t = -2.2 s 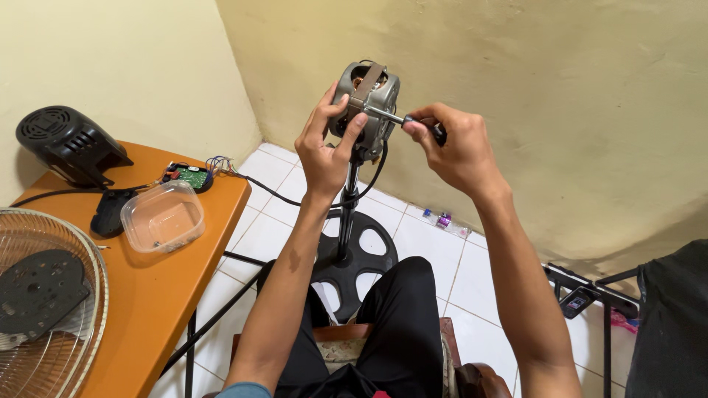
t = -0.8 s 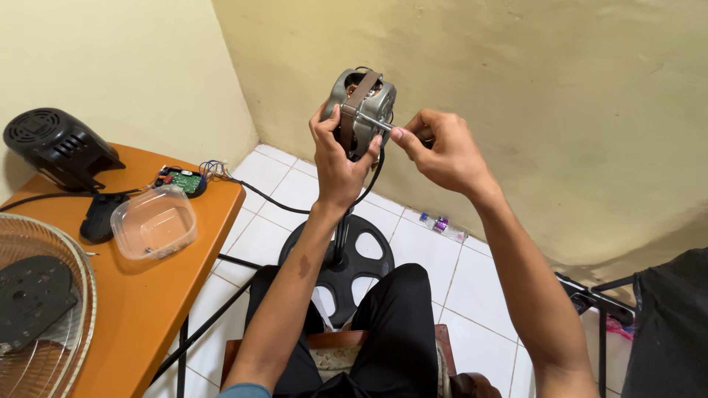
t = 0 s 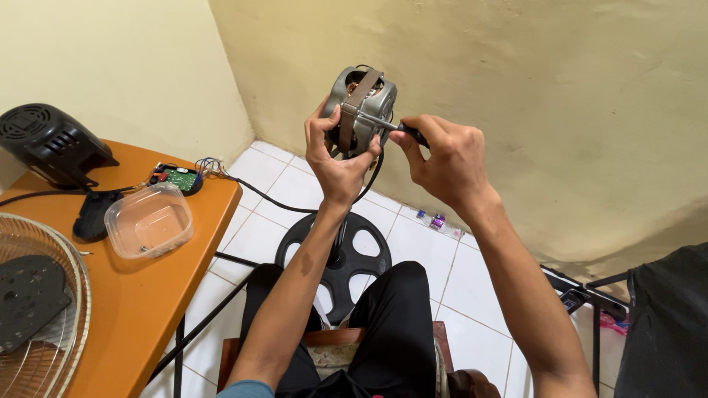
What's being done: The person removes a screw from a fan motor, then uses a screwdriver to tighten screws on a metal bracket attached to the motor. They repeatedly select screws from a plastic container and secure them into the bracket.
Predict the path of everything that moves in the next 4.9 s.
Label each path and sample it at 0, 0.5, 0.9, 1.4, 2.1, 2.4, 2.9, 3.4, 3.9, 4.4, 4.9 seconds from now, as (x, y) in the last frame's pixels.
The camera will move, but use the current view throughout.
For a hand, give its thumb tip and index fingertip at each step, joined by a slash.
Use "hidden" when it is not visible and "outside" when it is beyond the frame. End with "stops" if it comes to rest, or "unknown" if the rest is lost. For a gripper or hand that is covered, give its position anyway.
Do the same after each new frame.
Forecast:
black-handled screwdriver: (403, 129) (407, 131) (410, 128) (405, 128) (407, 130) (408, 128) (408, 126) (419, 134) (320, 202) (228, 231) (200, 215)
left hand: (381, 137)/(344, 111) (385, 141)/(345, 113) (345, 121)/(342, 110) (343, 111)/(344, 102) (343, 112)/(347, 103) (344, 110)/(347, 102) (346, 109)/(348, 101) (342, 125)/(343, 102) (287, 188)/(293, 171) (190, 232)/(194, 221) (127, 245)/(111, 231)
right hand: (391, 134)/(407, 130) (397, 133)/(409, 131) (401, 134)/(416, 122) (396, 135)/(412, 122) (395, 133)/(410, 125) (399, 128)/(410, 123) (403, 122)/(409, 123) (413, 134)/(420, 131) (319, 207)/(321, 193) (226, 240)/(226, 223) (186, 222)/(197, 217)

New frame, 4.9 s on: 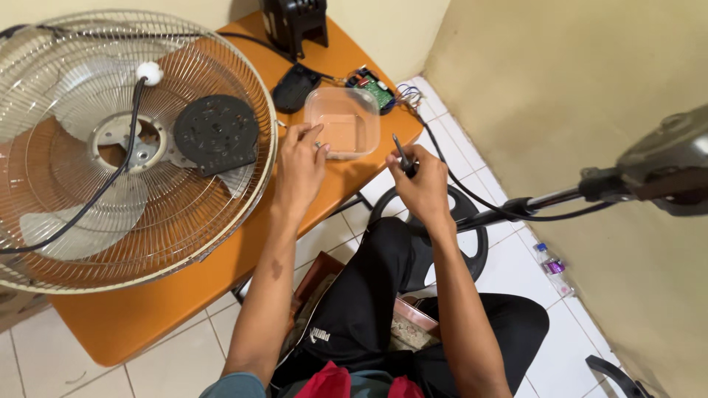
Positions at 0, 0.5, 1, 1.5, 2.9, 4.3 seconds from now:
black-handled screwdriver: (404, 158) (396, 149) (395, 164) (395, 165) (384, 145) (347, 143)
clear plastic container: (343, 122) (352, 124) (346, 138) (340, 145) (350, 140) (361, 140)
left hand: (326, 146)/(320, 125) (314, 151)/(322, 132) (322, 158)/(329, 147) (330, 164)/(337, 158) (325, 159)/(333, 143) (322, 154)/(331, 145)
right hand: (391, 158)/(398, 157) (380, 146)/(386, 145) (380, 156)/(385, 152) (380, 158)/(383, 154) (375, 147)/(390, 134) (339, 166)/(349, 163)

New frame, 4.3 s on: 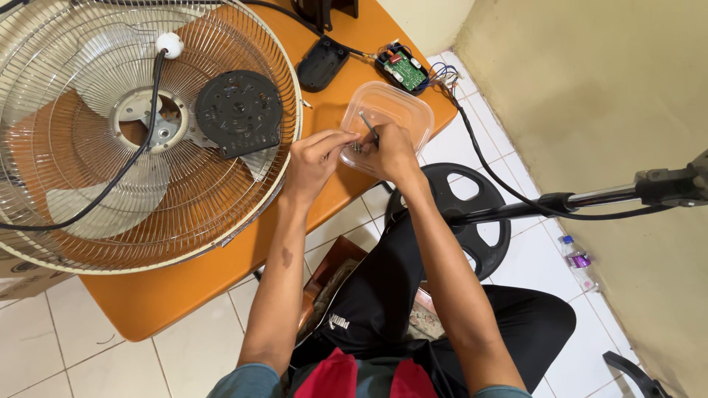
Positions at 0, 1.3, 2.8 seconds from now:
right hand: (360, 153)/(371, 150) (366, 145)/(372, 145) (370, 141)/(374, 137)

